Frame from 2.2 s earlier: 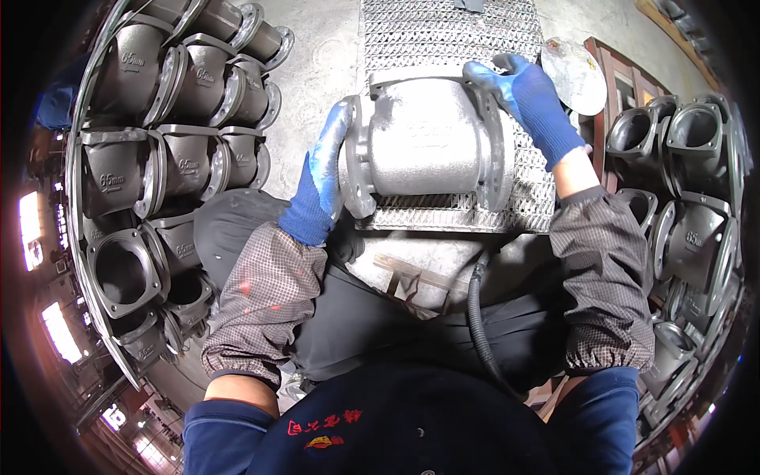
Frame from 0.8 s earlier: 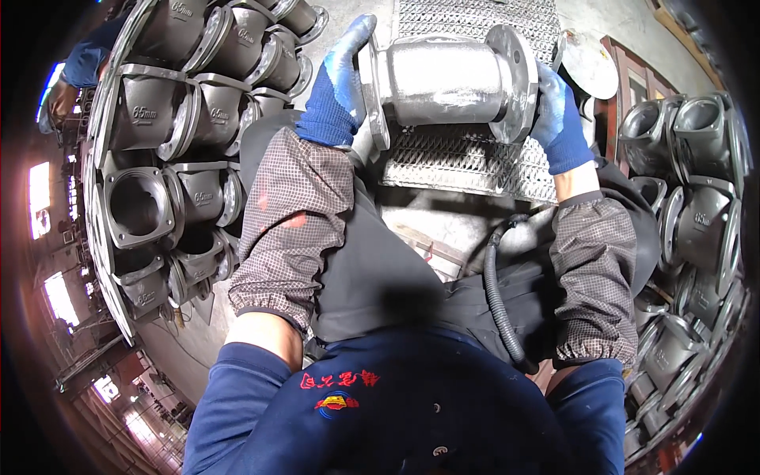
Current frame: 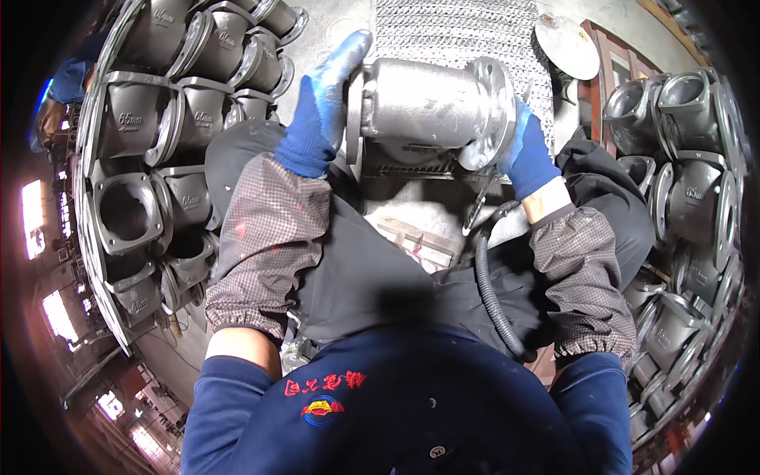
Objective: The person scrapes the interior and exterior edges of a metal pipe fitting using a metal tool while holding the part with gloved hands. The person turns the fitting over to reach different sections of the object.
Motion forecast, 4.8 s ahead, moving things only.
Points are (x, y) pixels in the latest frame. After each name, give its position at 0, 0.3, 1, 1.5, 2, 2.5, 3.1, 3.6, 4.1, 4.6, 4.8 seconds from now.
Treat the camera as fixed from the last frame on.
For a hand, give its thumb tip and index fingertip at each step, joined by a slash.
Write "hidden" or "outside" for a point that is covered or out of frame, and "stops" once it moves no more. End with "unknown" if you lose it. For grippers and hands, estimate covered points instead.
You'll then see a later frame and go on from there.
flanged metal pipe fitting: (427, 107) (416, 116) (428, 118) (425, 87) (429, 77) (427, 58) (422, 82) (410, 98) (420, 90) (409, 80) (402, 78)
slender metal scraping tool: (499, 160) (499, 156) (501, 165) (507, 114) (521, 90) (510, 108) (496, 129) (486, 138) (485, 148) (484, 120) (483, 103)
left hand: (358, 52)/(368, 40) (342, 67)/(359, 71) (369, 86)/(371, 46) (346, 23)/(365, 27) (356, 2)/(366, 7) (352, 4)/(367, 7) (339, 35)/(346, 36) (337, 45)/(353, 28) (389, 27)/(389, 13) (367, 2)/(357, 6) outside/(371, 7)
right hand: (510, 92)/(491, 85) (492, 98)/(481, 95) (513, 85)/(491, 77) (498, 58)/(495, 40) (520, 46)/(503, 44) (503, 36)/(496, 34) (499, 44)/(485, 49) (493, 71)/(472, 61) (504, 82)/(482, 74) (493, 57)/(493, 36) (449, 70)/(436, 42)

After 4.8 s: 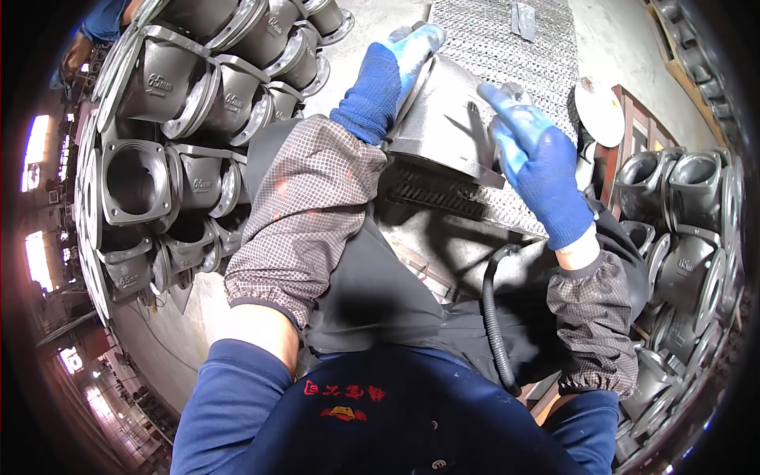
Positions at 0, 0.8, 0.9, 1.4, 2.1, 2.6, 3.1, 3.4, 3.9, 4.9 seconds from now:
flanged metal pipe fitting: (449, 116) (449, 112) (442, 114) (453, 113) (453, 113) (452, 113) (449, 112) (449, 111) (453, 112) (472, 120)
slender metal scraping tool: (522, 160) (517, 134) (511, 134) (520, 134) (527, 130) (529, 137) (522, 138) (519, 132) (535, 120) (576, 140)
left hand: (442, 29)/(432, 37) (445, 31)/(438, 41) (432, 31)/(425, 46) (443, 25)/(438, 42) (444, 30)/(440, 51) (457, 33)/(439, 35) (446, 31)/(436, 43) (441, 30)/(436, 50) (448, 31)/(442, 46) (486, 52)/(440, 40)
right hand: (499, 122)/(493, 93) (488, 113)/(469, 88) (482, 125)/(459, 80) (495, 122)/(462, 86) (497, 109)/(464, 91) (490, 107)/(465, 81) (493, 114)/(463, 92) (492, 112)/(460, 90) (497, 98)/(462, 83) (559, 97)/(544, 91)

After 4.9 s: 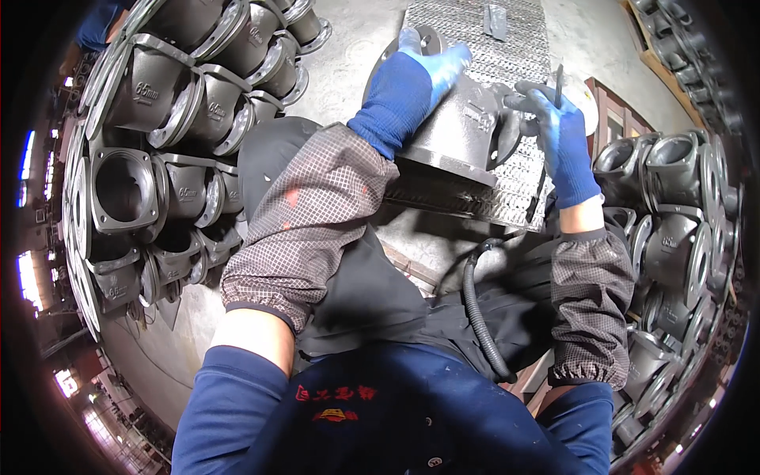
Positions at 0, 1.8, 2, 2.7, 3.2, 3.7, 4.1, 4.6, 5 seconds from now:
flanged metal pipe fitting: (451, 116) (503, 167) (503, 167) (432, 171) (472, 178) (477, 156) (463, 142) stops
slender metal scraping tool: (552, 131) (610, 152) (587, 179) (518, 175) (541, 184) (555, 186) (558, 253) (546, 298) (589, 221)
left hand: (462, 51)/(419, 43) (546, 78)/(546, 35) (449, 50)/(444, 47) (363, 79)/(382, 87) (464, 130)/(448, 101) (485, 108)/(470, 78) (450, 80)/(441, 62) (467, 176)/(456, 195) (375, 69)/(399, 86)
right hand: (534, 91)/(520, 87) (604, 111)/(595, 68) (597, 135)/(581, 130) (497, 146)/(486, 143) (536, 140)/(525, 142) (550, 132)/(545, 122) (593, 182)/(540, 175) (579, 259)/(553, 236) (562, 189)/(564, 176)

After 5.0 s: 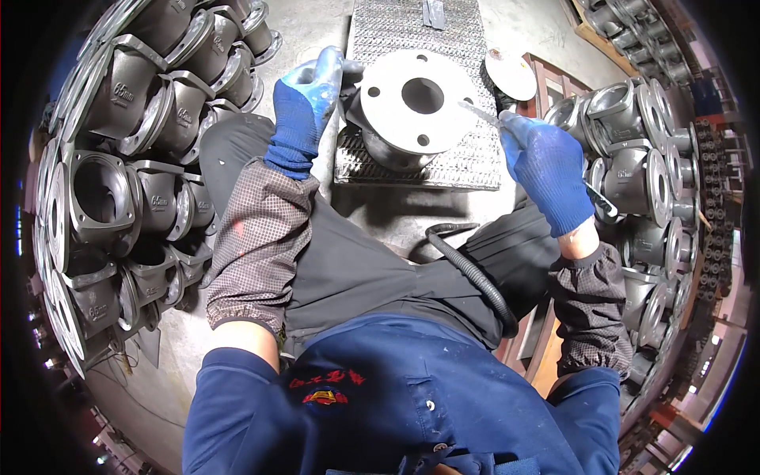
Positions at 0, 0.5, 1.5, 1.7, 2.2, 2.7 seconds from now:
flanged metal pipe fitting: (412, 109) (412, 109) (412, 109) (405, 104) (437, 137) (569, 240)
slender metal scraping tool: (540, 152) (556, 137) (508, 126) (530, 151) (575, 215) (605, 270)
left hand: (337, 51)/(356, 66) (328, 32)/(348, 37) (439, 145)/(448, 132) (337, 52)/(341, 50) (395, 99)/(399, 99) (559, 197)/(546, 207)
right hand: (510, 130)/(509, 120) (516, 111)/(514, 109) (481, 98)/(480, 94) (454, 106)/(444, 112) (488, 141)/(479, 143) (600, 260)/(599, 248)

